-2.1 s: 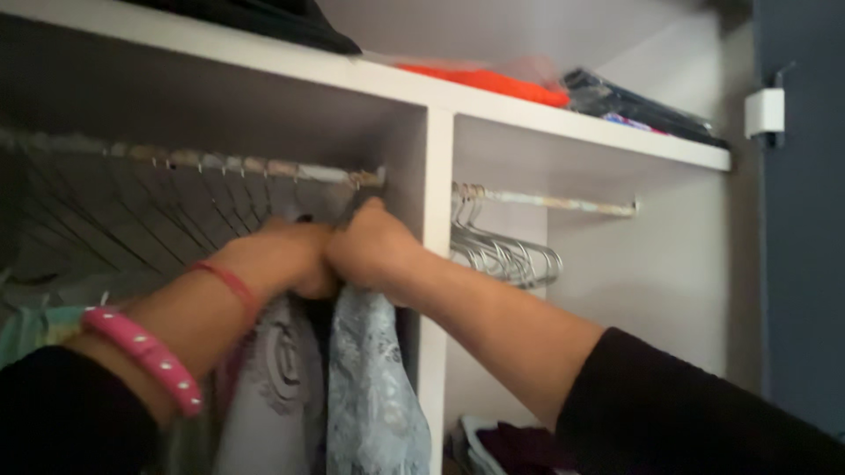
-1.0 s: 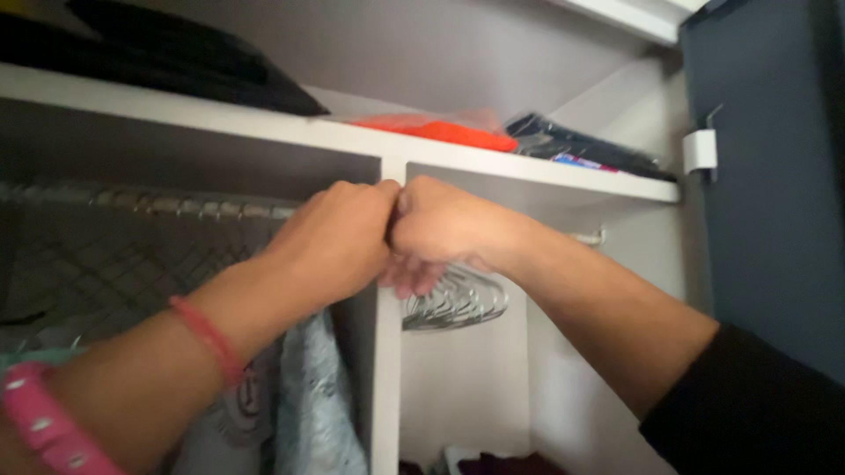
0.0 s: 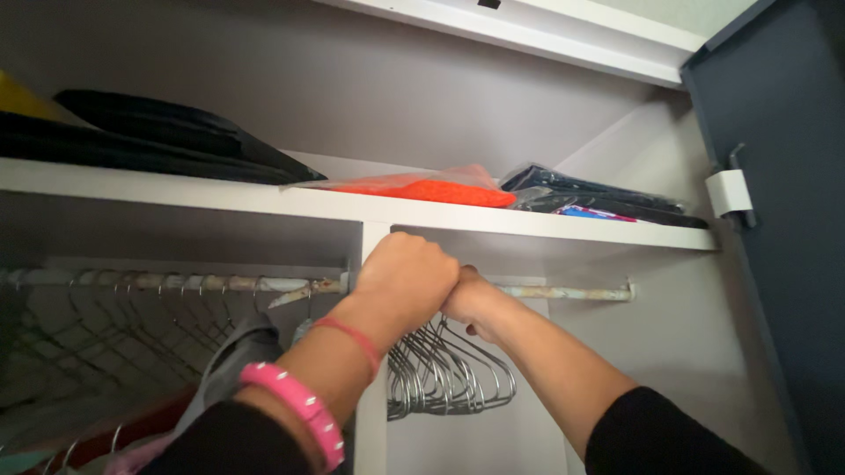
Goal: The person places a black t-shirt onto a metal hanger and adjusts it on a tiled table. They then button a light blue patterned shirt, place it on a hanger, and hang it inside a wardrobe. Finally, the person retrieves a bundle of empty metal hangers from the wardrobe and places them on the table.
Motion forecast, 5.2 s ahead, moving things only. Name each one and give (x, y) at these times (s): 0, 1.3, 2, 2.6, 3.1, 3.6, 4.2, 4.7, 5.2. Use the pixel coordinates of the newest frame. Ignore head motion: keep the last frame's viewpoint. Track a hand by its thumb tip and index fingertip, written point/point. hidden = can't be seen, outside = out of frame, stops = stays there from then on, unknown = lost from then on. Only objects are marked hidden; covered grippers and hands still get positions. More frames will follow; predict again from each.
bundle of metal wire hangers: (475, 373) (437, 378) (464, 372) (501, 374) (558, 420) (647, 466) outside outside outside
left hand: (431, 286)/(432, 287) (433, 299)/(434, 297) (430, 296)/(435, 294) (415, 311)/(418, 306) (452, 321)/(445, 313) (562, 420)/(538, 367) (593, 428)/(623, 434) outside outside
right hand: (424, 292)/(430, 295) (414, 292)/(422, 294) (433, 285)/(438, 286) (459, 302)/(456, 304) (509, 319)/(510, 299) (558, 336)/(557, 313) (597, 352)/(581, 323) (739, 467)/(696, 400) outside/(842, 469)

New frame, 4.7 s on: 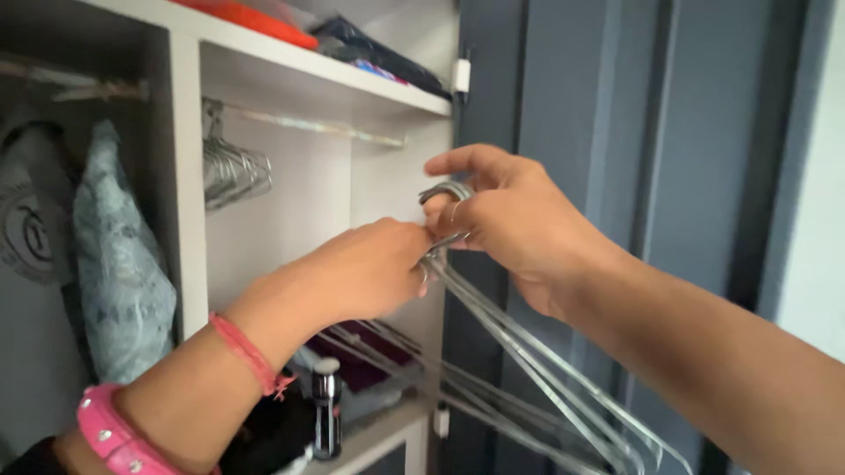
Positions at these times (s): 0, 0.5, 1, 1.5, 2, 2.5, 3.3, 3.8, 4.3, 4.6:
bundle of metal wire hangers: (469, 346) (486, 349) (578, 409) (715, 442) outside hidden hidden hidden hidden hidden
left hand: (419, 280)/(417, 269) (475, 286)/(463, 289) (556, 338)/(559, 334) (659, 362)/(642, 355) (813, 456)/(789, 447) unknown
right hand: (439, 213)/(429, 175) (515, 233)/(496, 218) (623, 275)/(594, 258) (708, 308)/(702, 331) outside unknown

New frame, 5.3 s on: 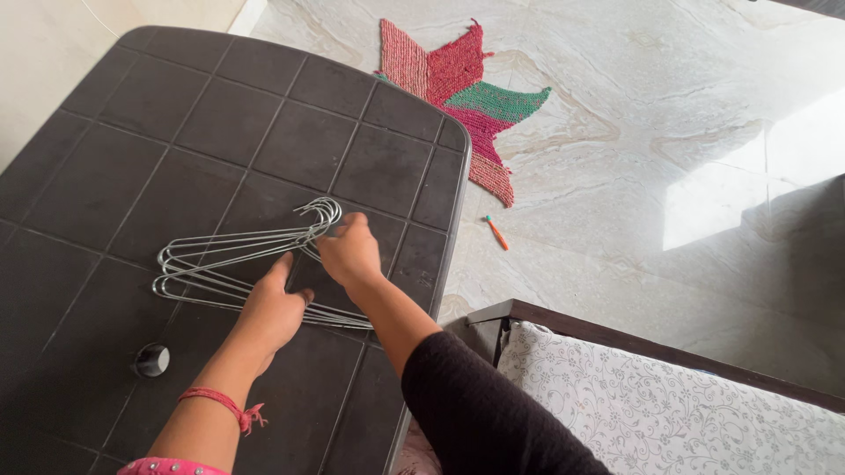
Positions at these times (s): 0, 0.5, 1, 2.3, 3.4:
bundle of metal wire hangers: (271, 268) (253, 233) (253, 233) hidden hidden
left hand: (309, 289)/(295, 252) (59, 245)/(107, 234) unknown
right hand: (322, 239)/(349, 218) (85, 207)/(85, 214) unknown

